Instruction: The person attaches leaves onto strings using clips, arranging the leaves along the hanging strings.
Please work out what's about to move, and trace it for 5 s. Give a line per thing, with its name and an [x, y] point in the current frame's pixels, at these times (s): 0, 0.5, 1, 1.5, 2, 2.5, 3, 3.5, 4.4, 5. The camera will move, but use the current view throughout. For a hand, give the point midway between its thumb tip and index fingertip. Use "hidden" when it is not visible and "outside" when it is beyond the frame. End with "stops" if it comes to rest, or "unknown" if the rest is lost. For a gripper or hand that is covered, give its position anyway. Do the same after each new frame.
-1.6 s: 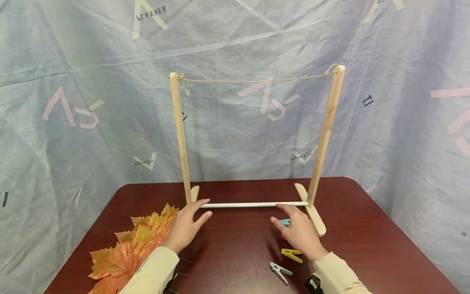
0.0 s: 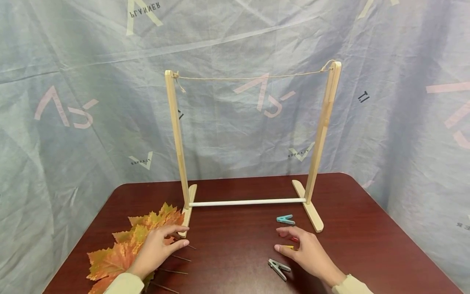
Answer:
gray clothespin: [278, 269] [278, 269] [278, 269] [278, 269] [278, 269] [278, 267] [279, 267] [277, 261] [274, 240] [270, 219]
orange maple leaf: [116, 268] [116, 268] [116, 268] [116, 268] [116, 268] [120, 269] [119, 269] [118, 267] [108, 266] [123, 259]
left hand: [199, 233] [195, 244] [191, 263] [190, 279] [187, 286] [185, 287] [185, 285] [186, 277] [188, 252] [191, 233]
right hand: [283, 237] [285, 247] [286, 258] [286, 265] [286, 271] [287, 274] [288, 272] [286, 264] [282, 240] [280, 220]

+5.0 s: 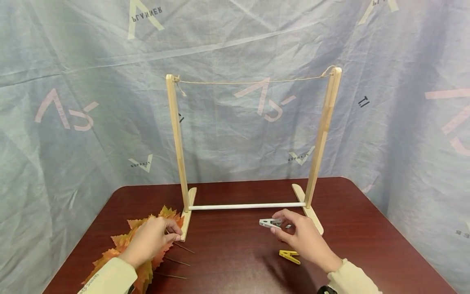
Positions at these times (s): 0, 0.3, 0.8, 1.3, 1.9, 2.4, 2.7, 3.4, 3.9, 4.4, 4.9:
gray clothespin: [269, 223] [271, 219] [271, 212] [270, 205] [267, 197] [266, 190] [264, 184] [257, 166] [254, 152] [251, 136] [246, 120]
orange maple leaf: [122, 263] [128, 260] [144, 260] [158, 257] [175, 245] [188, 231] [192, 221] [198, 211] [201, 201] [202, 188] [207, 176]
left hand: [190, 237] [192, 228] [199, 214] [207, 207] [214, 192] [216, 179] [215, 171] [216, 161] [218, 149] [218, 135] [221, 122]
right hand: [279, 225] [279, 217] [280, 211] [277, 202] [276, 196] [275, 189] [273, 183] [267, 167] [266, 153] [264, 135] [259, 118]

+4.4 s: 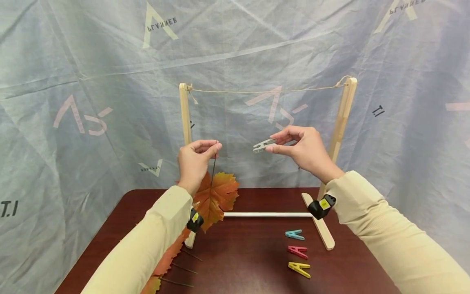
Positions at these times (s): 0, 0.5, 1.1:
gray clothespin: [264, 145] [259, 129] [251, 107]
orange maple leaf: [213, 197] [218, 185] [220, 169]
left hand: [229, 143] [233, 131] [232, 114]
right hand: [276, 144] [272, 127] [264, 104]

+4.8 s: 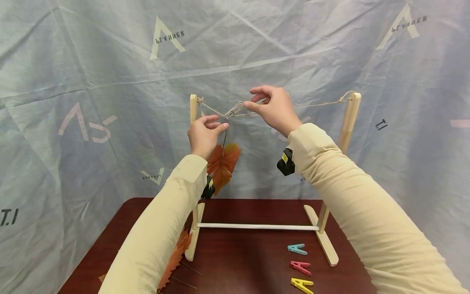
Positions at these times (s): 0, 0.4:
right hand: [255, 99] [267, 100]

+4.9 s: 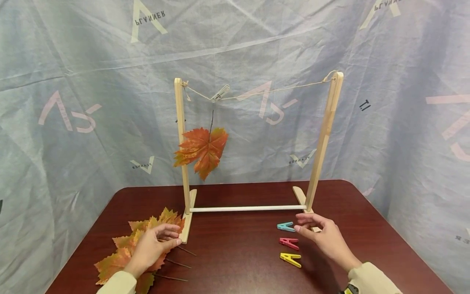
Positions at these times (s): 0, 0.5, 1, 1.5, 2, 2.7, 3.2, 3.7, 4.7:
yellow clothespin: [290, 259] [290, 259] [290, 259] [290, 259] [290, 259] [290, 258] [290, 254] [291, 251] [288, 237]
orange maple leaf: [120, 263] [120, 263] [120, 263] [120, 263] [120, 263] [127, 261] [127, 262] [128, 260] [132, 244]
left hand: [191, 233] [192, 249] [190, 264] [190, 275] [190, 278] [190, 276] [191, 272] [192, 270] [196, 253]
right hand: [303, 221] [301, 237] [300, 251] [300, 255] [299, 259] [298, 261] [298, 255] [299, 251] [296, 236]

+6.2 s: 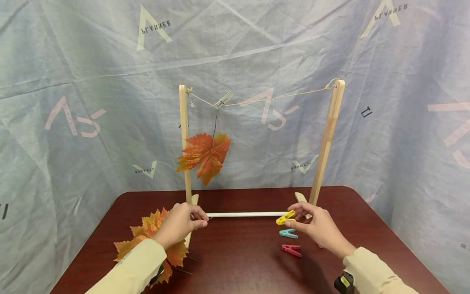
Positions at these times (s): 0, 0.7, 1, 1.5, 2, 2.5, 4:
yellow clothespin: [286, 217] [285, 207] [285, 203] [286, 196] [288, 184] [287, 166] [272, 122]
orange maple leaf: [152, 244] [175, 251] [185, 246] [197, 232] [210, 218] [219, 208] [235, 179]
left hand: [217, 222] [220, 208] [224, 201] [229, 186] [233, 170] [239, 159] [249, 127]
right hand: [294, 216] [294, 206] [295, 202] [296, 197] [298, 185] [299, 168] [284, 121]

